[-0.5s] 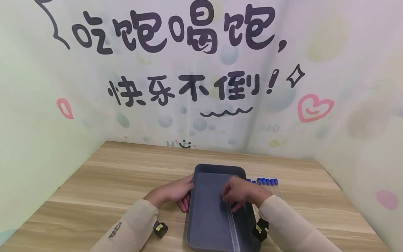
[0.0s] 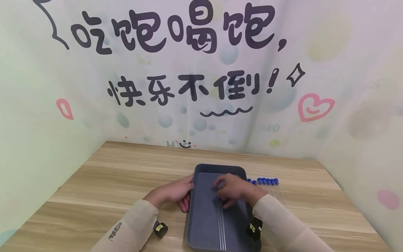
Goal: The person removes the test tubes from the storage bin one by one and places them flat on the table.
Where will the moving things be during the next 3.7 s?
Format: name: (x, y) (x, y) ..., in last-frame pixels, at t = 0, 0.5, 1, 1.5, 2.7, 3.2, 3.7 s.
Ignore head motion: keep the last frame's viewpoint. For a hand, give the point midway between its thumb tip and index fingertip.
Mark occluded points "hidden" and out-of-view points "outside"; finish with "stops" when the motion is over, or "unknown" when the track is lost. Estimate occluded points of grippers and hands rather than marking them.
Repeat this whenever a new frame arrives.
clear test tube with blue cap: (221, 223) (217, 222) (218, 221) (218, 219) (272, 195) (293, 200) (290, 203)
right hand: (214, 193) (210, 197) (212, 200) (212, 199) (264, 173) (287, 179) (283, 184)

